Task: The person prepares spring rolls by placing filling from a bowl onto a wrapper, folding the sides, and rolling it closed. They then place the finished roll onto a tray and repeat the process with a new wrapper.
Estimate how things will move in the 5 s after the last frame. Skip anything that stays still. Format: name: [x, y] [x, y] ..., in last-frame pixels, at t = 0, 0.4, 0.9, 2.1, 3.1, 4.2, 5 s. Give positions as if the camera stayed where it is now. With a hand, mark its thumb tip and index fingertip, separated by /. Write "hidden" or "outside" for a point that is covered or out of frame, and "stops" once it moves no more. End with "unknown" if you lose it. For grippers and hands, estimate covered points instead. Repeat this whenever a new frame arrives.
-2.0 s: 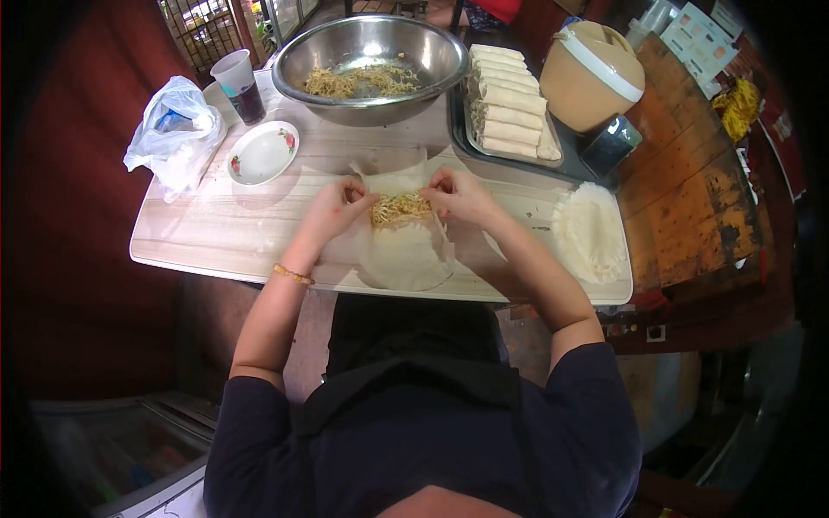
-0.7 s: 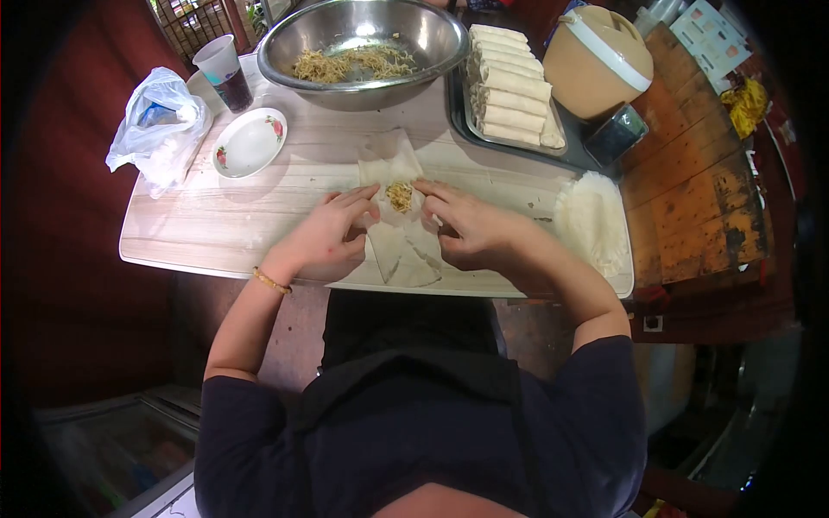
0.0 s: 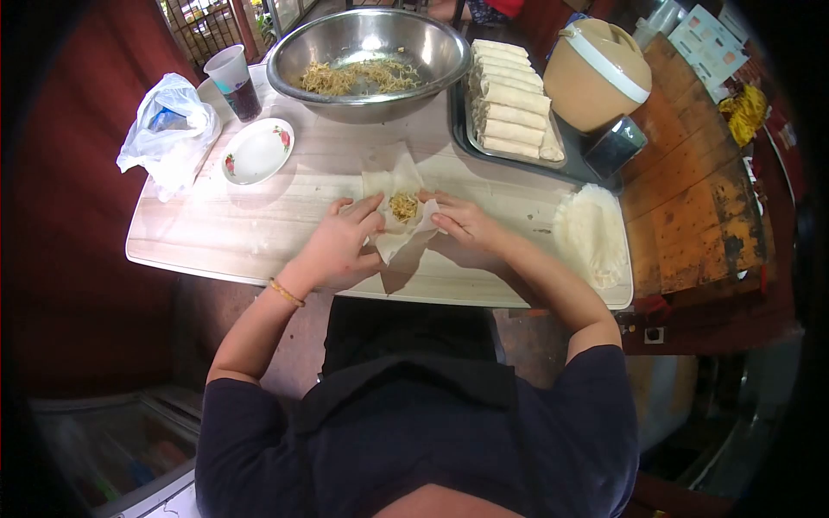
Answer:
spring roll (wrapper with filling): [403, 210] [403, 211] [397, 206] [390, 202] [388, 181] [394, 184] [394, 185]
left hand: [375, 245]/[376, 225] [380, 226]/[382, 209] [393, 226]/[388, 198] [378, 196]/[379, 167] [388, 187]/[383, 188] [397, 216]/[394, 195] [382, 192]/[383, 173]
right hand: [432, 220]/[433, 220] [430, 244]/[436, 224] [411, 216]/[427, 217] [398, 191]/[388, 171] [399, 183]/[406, 179] [404, 198]/[403, 186] [411, 192]/[402, 173]

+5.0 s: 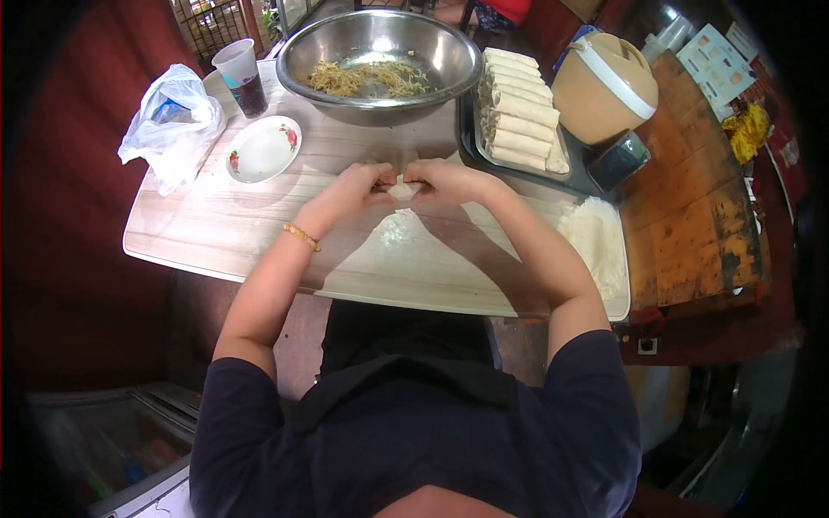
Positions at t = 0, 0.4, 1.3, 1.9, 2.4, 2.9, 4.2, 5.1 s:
spring roll (wrapper with filling): [402, 190] [400, 185] [394, 167] [386, 162] [291, 139] [254, 142] [404, 254] [406, 223]
left hand: [389, 198]/[391, 178] [389, 184]/[383, 180] [387, 177]/[376, 144] [285, 220]/[279, 193] [247, 228]/[238, 213] [247, 230]/[239, 214] [396, 256]/[401, 242] [397, 219]/[401, 205]
right hand: [417, 199]/[409, 179] [412, 183]/[412, 170] [401, 178]/[409, 163] [394, 171]/[398, 152] [284, 150]/[302, 133] [253, 149]/[265, 131] [413, 275]/[414, 248] [421, 236]/[418, 218]

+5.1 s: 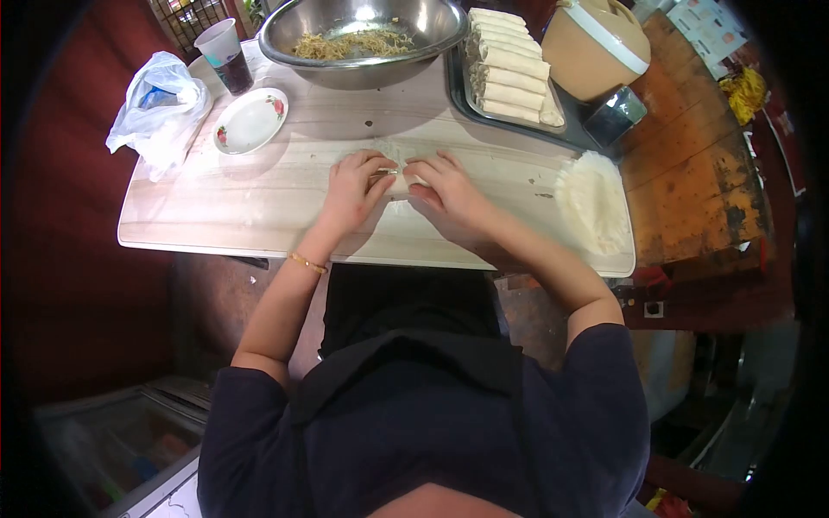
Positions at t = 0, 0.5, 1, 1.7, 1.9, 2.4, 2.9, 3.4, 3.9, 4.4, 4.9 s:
spring roll (wrapper with filling): [399, 180] [395, 171] [387, 155] [386, 147] [408, 148] [506, 45] [507, 47] [510, 44] [518, 46] stops
thin round spring roll wrapper: hidden hidden hidden hidden hidden hidden hidden hidden [597, 193] [606, 202] [574, 211]
left hand: [389, 175]/[393, 161] [388, 156]/[387, 150] [369, 154]/[371, 122] [349, 112]/[342, 93] [350, 116]/[346, 99] [349, 118]/[344, 102] [346, 116]/[343, 106] [397, 166]/[389, 122] [526, 319]/[549, 280] [561, 198]/[563, 203] [541, 185]/[539, 184]
right hand: [414, 190]/[410, 172] [412, 169]/[411, 165] [396, 178]/[394, 160] [401, 144]/[390, 130] [429, 144]/[413, 132] [524, 45]/[510, 28] [525, 48]/[509, 31] [531, 49]/[525, 29] [605, 223]/[606, 215] [625, 210]/[628, 205] [552, 214]/[556, 208]

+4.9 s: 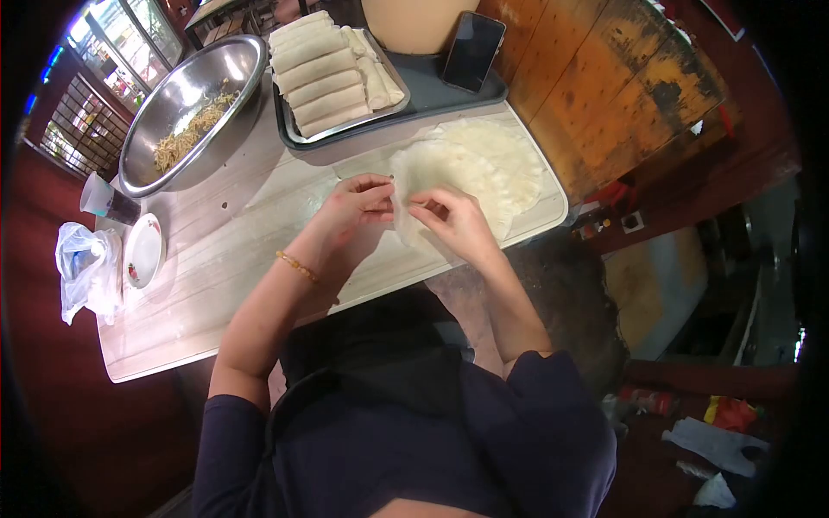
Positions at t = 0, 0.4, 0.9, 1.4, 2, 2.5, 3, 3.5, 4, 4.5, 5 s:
thin round spring roll wrapper: [443, 192] [444, 191] [442, 192] [449, 208] [452, 199] [451, 195] [463, 193] [451, 189] [288, 229] [230, 203] [253, 238]
thin round spring roll wrapper: hidden hidden hidden hidden hidden [420, 218] [337, 235] [262, 292] stops
left hand: [391, 184]/[395, 180] [396, 194]/[399, 183] [400, 203]/[402, 193] [397, 189]/[402, 179] [450, 191]/[453, 195] [413, 213]/[420, 202] [296, 227]/[307, 222] [321, 200]/[308, 156] [236, 229]/[238, 225] [175, 206]/[181, 206] [221, 284]/[221, 275]
right hand: [412, 210]/[418, 200] [400, 200]/[408, 197] [407, 193]/[406, 192] [487, 189]/[498, 176] [481, 185]/[483, 179] [471, 172]/[478, 165] [496, 149]/[503, 133] [427, 143]/[419, 121] [305, 197]/[293, 183] [239, 161]/[235, 148] [292, 237]/[283, 233]

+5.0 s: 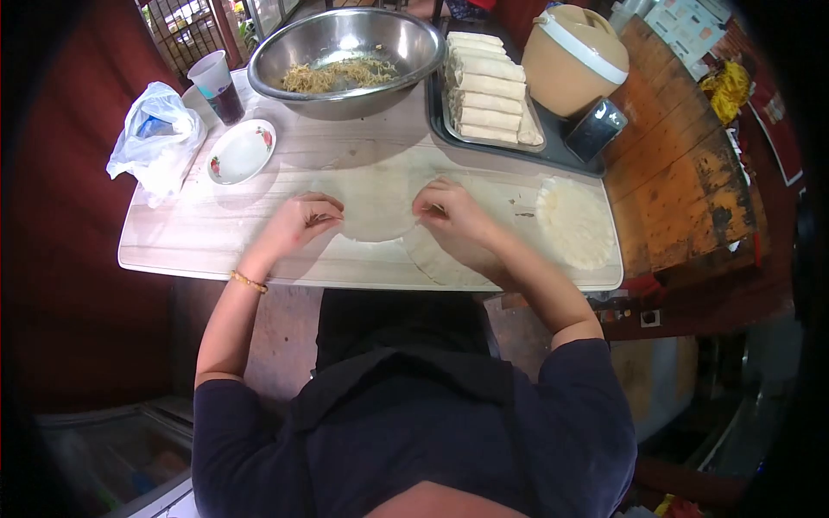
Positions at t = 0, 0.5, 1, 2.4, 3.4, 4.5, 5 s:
thin round spring roll wrapper: [377, 194] [374, 196] [369, 186] [382, 214] hidden hidden hidden
thin round spring roll wrapper: [460, 233] [460, 233] [460, 233] [461, 220] [377, 228] [390, 222] [390, 222]
left hand: [335, 218]/[337, 211] [340, 164]/[331, 157] [364, 142]/[362, 129] [427, 187]/[427, 164] [337, 204]/[332, 204] [341, 135]/[332, 145] [349, 144]/[340, 151]
right hand: [426, 210]/[422, 202] [479, 179]/[485, 168] [392, 141]/[391, 115] [485, 178]/[495, 167] [421, 200]/[423, 183] [351, 73]/[356, 59] [283, 76]/[294, 68]

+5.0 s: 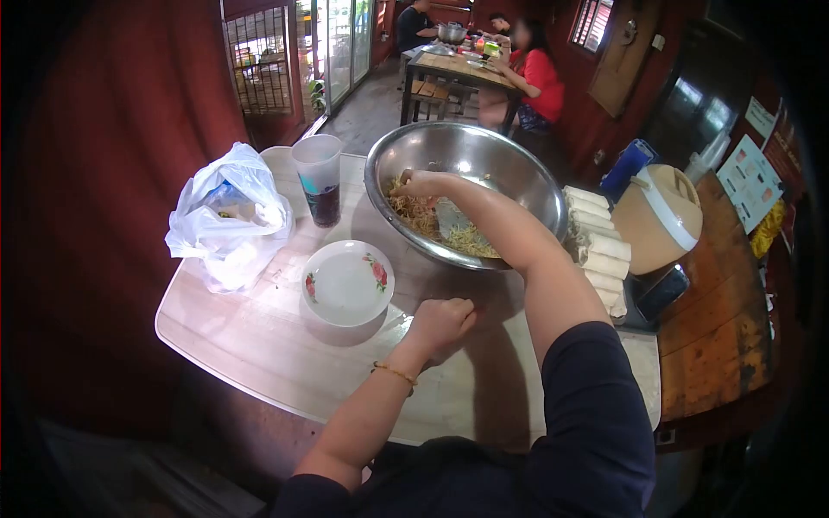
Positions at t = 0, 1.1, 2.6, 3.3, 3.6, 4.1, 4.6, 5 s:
handful of shredded vegetable filling: hidden [476, 236] [478, 238] [480, 238] [479, 233] [481, 221] [479, 225] [483, 216]
left hand: [475, 309]/[463, 312] [464, 291]/[449, 297] stops
right hand: [393, 189]/[402, 180] [477, 250]/[464, 229] [482, 254]/[466, 235] [484, 252]/[470, 238] [486, 247]/[472, 229] [488, 239]/[474, 220] [486, 243]/[470, 222] [486, 236]/[473, 212]

